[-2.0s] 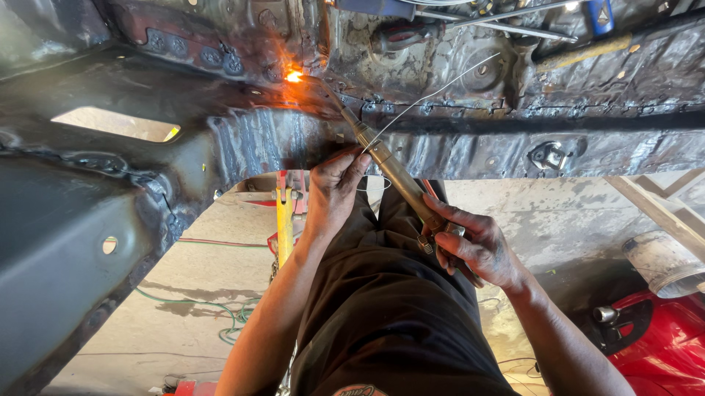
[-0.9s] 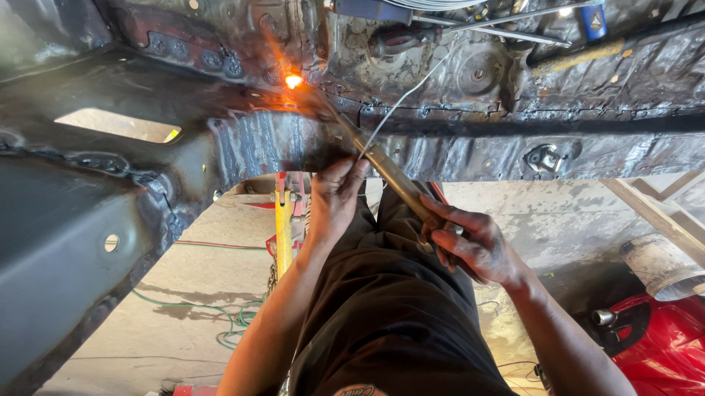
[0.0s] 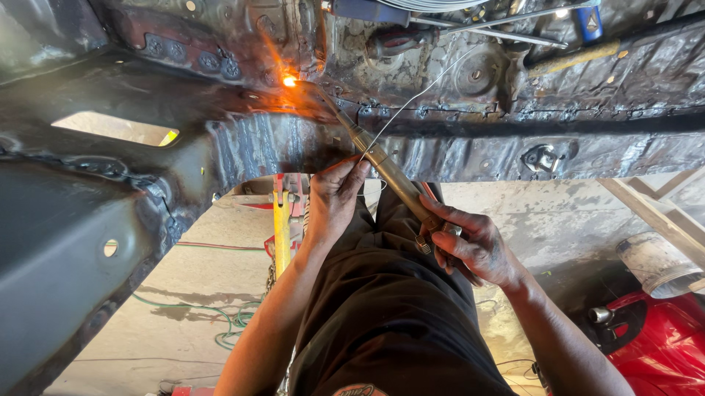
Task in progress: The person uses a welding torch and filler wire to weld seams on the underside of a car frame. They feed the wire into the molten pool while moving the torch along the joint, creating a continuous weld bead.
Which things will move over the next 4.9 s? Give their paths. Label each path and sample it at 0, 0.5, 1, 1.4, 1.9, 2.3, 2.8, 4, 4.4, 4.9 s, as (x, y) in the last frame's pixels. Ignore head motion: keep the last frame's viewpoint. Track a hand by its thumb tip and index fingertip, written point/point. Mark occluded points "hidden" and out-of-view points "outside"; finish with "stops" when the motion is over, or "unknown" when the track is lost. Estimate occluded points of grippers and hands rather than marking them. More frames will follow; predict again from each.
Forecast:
brass gas welding torch: (384, 166) (388, 170) (385, 170) (369, 173) (377, 157) (383, 168) (383, 177) (381, 160) (384, 160) (401, 158)
thin filler wire: (387, 125) (388, 122) (386, 120) (367, 124) (355, 107) (367, 114) (356, 116) (358, 123) (359, 123) (263, 159)
left hand: (367, 164)/(372, 155) (370, 165)/(373, 167) (369, 169)/(370, 182) (356, 173)/(359, 192) (367, 160)/(374, 174) (375, 159)/(374, 174) (369, 167)/(373, 176) (372, 166)/(381, 173) (374, 167)/(383, 174) (293, 222)/(305, 205)
right hand: (439, 236)/(426, 202) (444, 236)/(428, 201) (441, 237)/(428, 203) (412, 244)/(406, 208) (418, 235)/(411, 194) (429, 229)/(414, 196) (425, 237)/(412, 200) (435, 226)/(421, 191) (441, 227)/(425, 190) (459, 239)/(444, 202)

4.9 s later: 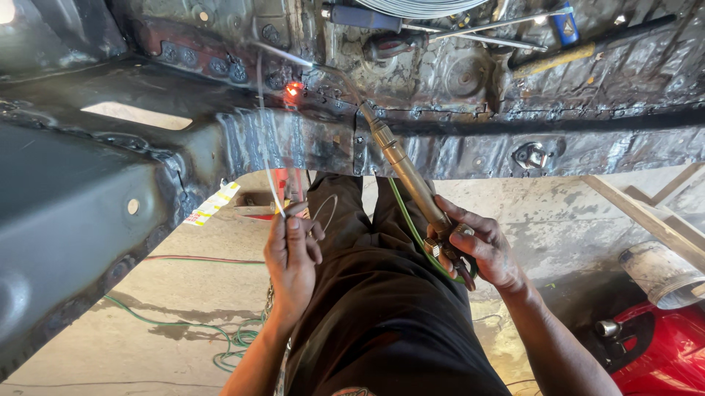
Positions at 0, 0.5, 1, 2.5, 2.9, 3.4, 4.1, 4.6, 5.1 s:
brass gas welding torch: (398, 160) (391, 163) (389, 167) (374, 172) stops
left hand: (295, 220)/(306, 204) (279, 226)/(293, 216) (283, 218)/(292, 212) (278, 213)/(288, 208) (279, 212)/(290, 208) (280, 210)/(289, 206) (277, 212)/(287, 208) stops
right hand: (456, 236)/(440, 201) (453, 243)/(438, 206) (450, 244)/(435, 211) (425, 243)/(413, 210) stops

